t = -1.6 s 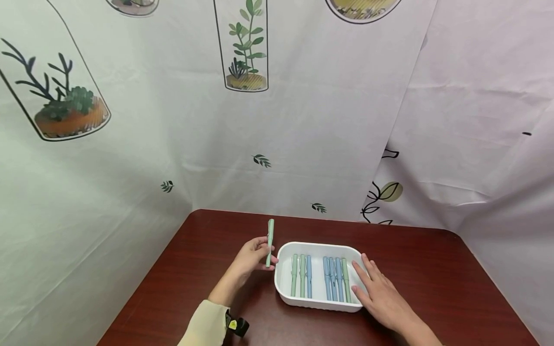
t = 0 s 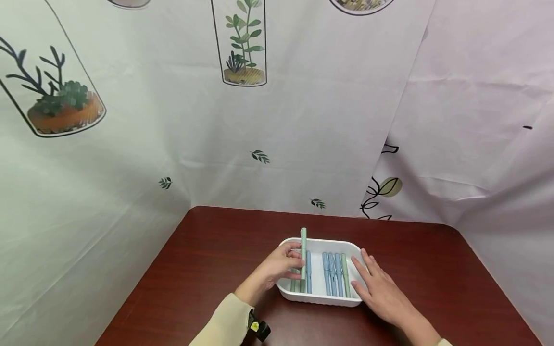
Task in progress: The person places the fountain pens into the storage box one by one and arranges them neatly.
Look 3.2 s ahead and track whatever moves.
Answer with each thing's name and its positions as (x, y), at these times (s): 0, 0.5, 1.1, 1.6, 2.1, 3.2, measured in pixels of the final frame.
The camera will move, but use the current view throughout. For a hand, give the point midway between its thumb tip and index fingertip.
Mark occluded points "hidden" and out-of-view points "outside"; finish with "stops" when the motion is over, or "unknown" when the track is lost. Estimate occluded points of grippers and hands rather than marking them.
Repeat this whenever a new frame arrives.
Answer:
light green fountain pen: (304, 254) (310, 260) (313, 268) (317, 271) (319, 272) (322, 272)
left hand: (302, 258) (308, 264) (311, 271) (314, 274) (317, 276) (295, 260)

